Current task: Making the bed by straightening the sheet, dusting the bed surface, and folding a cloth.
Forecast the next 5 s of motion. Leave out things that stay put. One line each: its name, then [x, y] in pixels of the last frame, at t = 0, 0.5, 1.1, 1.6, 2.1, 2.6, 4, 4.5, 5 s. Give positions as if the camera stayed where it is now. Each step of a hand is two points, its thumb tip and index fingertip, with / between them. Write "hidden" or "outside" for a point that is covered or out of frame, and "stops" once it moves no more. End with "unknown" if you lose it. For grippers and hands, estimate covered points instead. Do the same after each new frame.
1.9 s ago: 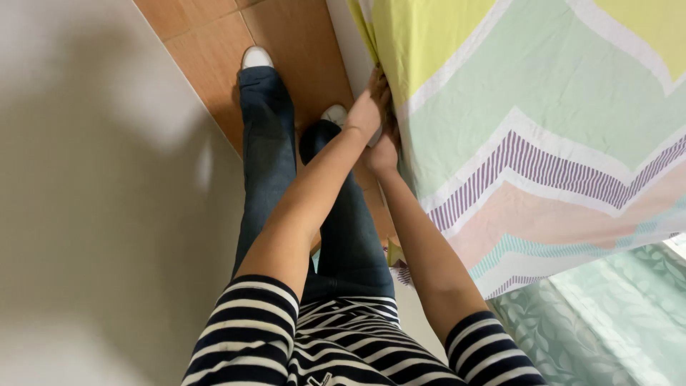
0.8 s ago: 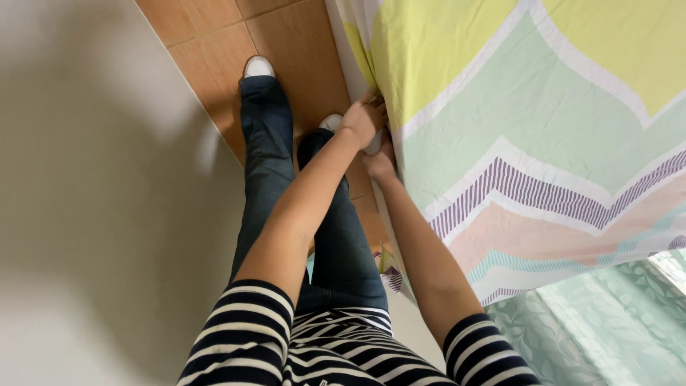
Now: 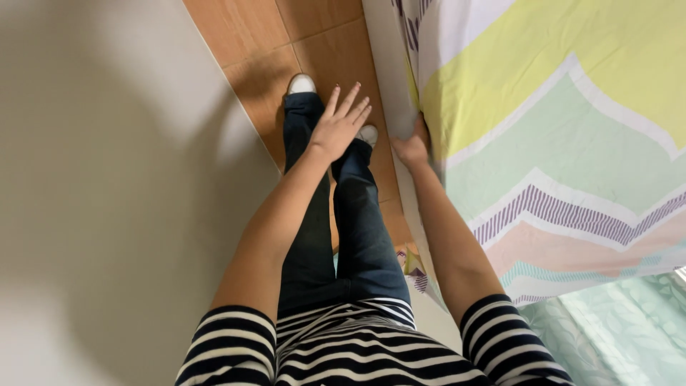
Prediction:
pastel chevron bed sheet: [552, 139] [576, 122] [585, 100] [562, 109] [558, 83] [572, 49] outside outside outside
left hand: [352, 126]/[369, 103] [389, 98]/[405, 80] [390, 78]/[418, 49] [384, 62]/[394, 56] [381, 31]/[400, 13] [390, 22]/outside outside outside outside
right hand: [392, 136]/[424, 108] [387, 120]/[411, 102] [381, 110]/[416, 77] [389, 98]/[418, 64] [385, 92]/[420, 58] [374, 39]/[419, 14] outside outside outside

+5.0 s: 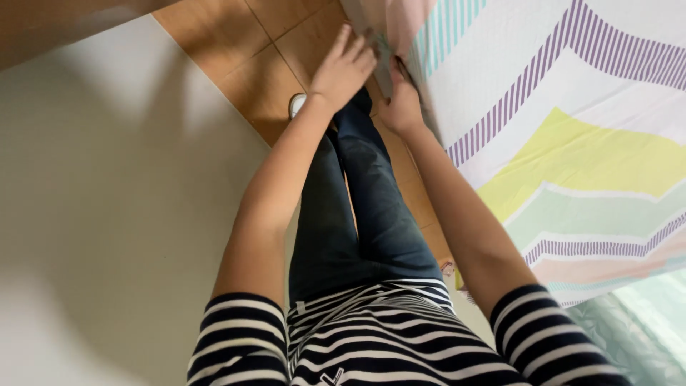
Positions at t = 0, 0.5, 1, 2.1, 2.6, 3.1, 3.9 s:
pastel chevron bed sheet: [557, 139] [563, 100] [557, 114] [548, 248] [551, 274] [557, 289] [556, 272]
left hand: [357, 71]/[372, 50] [353, 41]/[365, 17] [359, 36]/[365, 3] [436, 236]/[443, 224] [441, 264]/[448, 252] [466, 259]/[468, 251] [465, 254]/[473, 241]
right hand: [388, 97]/[397, 54] [360, 69]/[384, 33] [357, 90]/[378, 44] [453, 252]/[460, 238] [450, 271]/[460, 255] [466, 265]/[478, 247] [456, 259]/[472, 247]

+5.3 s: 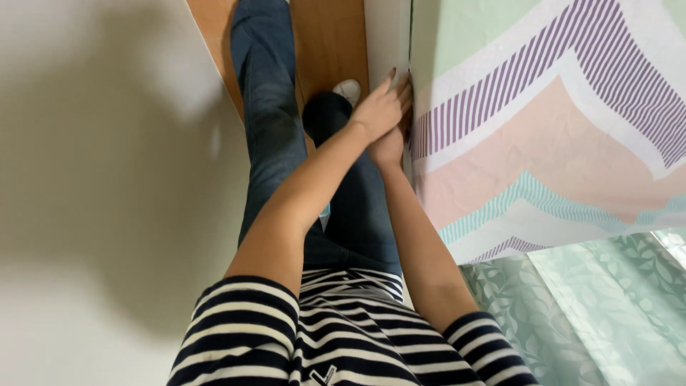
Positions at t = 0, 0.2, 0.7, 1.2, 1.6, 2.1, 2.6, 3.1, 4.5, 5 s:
pastel chevron bed sheet: [547, 123] [550, 124] [540, 130] [529, 143] [525, 160] [525, 171] [525, 162] [517, 170] [520, 181] [523, 191]
left hand: [392, 109]/[405, 91] [391, 111]/[407, 92] [397, 104]/[410, 88] [391, 117]/[402, 103] [388, 145]/[400, 134] [395, 145]/[418, 128] [396, 129]/[419, 117] [393, 156]/[409, 141] [404, 164]/[418, 148] [395, 171]/[417, 153]
right hand: [367, 126]/[379, 115] [379, 124]/[410, 100] [371, 121]/[388, 107] [389, 141]/[416, 120] [392, 156]/[416, 149] [374, 161]/[398, 155] [392, 158]/[396, 155] [394, 156]/[425, 137] [400, 184]/[414, 166] [388, 202]/[418, 186]

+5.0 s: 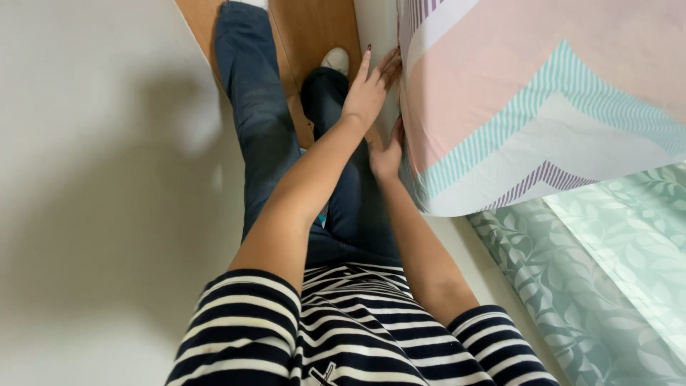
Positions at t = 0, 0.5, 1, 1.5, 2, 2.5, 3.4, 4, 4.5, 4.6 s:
pastel chevron bed sheet: [536, 96] [535, 93] [520, 104] [519, 106] [503, 119] [509, 115] [515, 153] [545, 109] [646, 98] [634, 108]
left hand: [373, 96]/[398, 68] [391, 105]/[410, 82] [374, 112]/[393, 93] [385, 110]/[405, 90] [379, 128]/[396, 110] [388, 132]/[410, 110] [382, 132]/[405, 114] [370, 142]/[386, 127] [433, 194]/[410, 182] [435, 200]/[411, 196]
right hand: [371, 141]/[404, 115] [379, 140]/[407, 114] [366, 125]/[400, 99] [372, 129]/[398, 95] [370, 137]/[396, 118] [374, 157]/[390, 137] [393, 172]/[405, 136] [376, 169]/[393, 151] [445, 232]/[442, 222] [463, 240]/[461, 228]

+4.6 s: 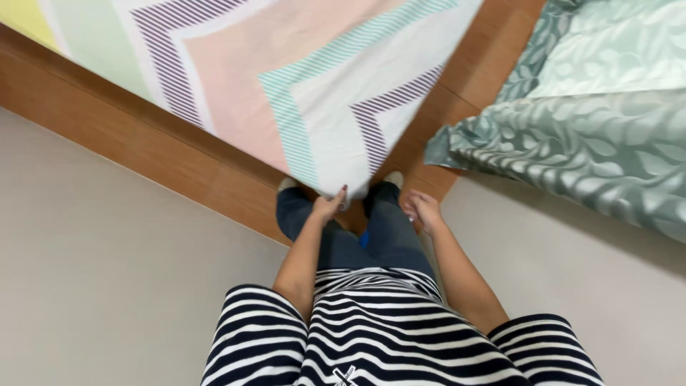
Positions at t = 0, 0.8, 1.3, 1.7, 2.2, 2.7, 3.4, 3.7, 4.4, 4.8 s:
pastel chevron bed sheet: [279, 70] [313, 92] [286, 59] [308, 53] [327, 31] stops
left hand: [346, 189]/[343, 200] [344, 202]/[346, 205] [348, 197]/[358, 200] [348, 197]/[355, 200] [373, 238]/[379, 242] [299, 130]/[274, 126] [409, 137]/[411, 126] outside outside outside
right hand: [412, 196]/[409, 190] [399, 133]/[395, 137] [422, 89]/[421, 108] [428, 79]/[434, 88] [447, 75]/[456, 74] [332, 137]/[311, 116] [454, 59]/[448, 48] outside outside outside

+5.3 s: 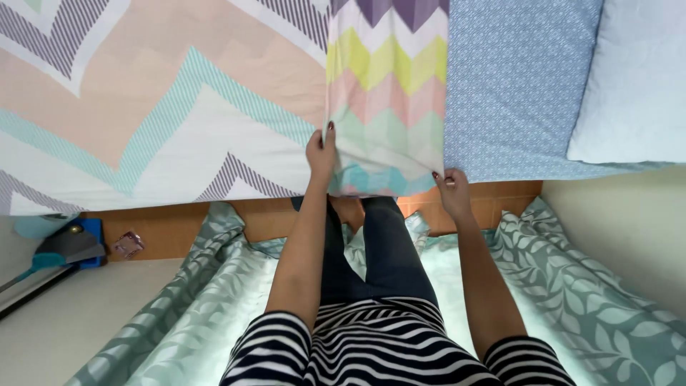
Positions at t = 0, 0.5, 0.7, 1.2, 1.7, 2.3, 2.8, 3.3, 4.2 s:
pastel chevron bed sheet: [225, 96] [241, 113] [248, 124] [157, 14] stops
left hand: [332, 128]/[329, 145] [342, 176]/[344, 185] [341, 206]/[341, 205] [340, 225]/[329, 217] [309, 242]/[303, 229] [113, 325]/[74, 314] outside outside outside
right hand: [434, 175]/[442, 180] [431, 192]/[431, 184] [437, 194]/[438, 193] [431, 199]/[443, 195] [383, 219]/[392, 212] [86, 343]/[84, 335] outside outside outside

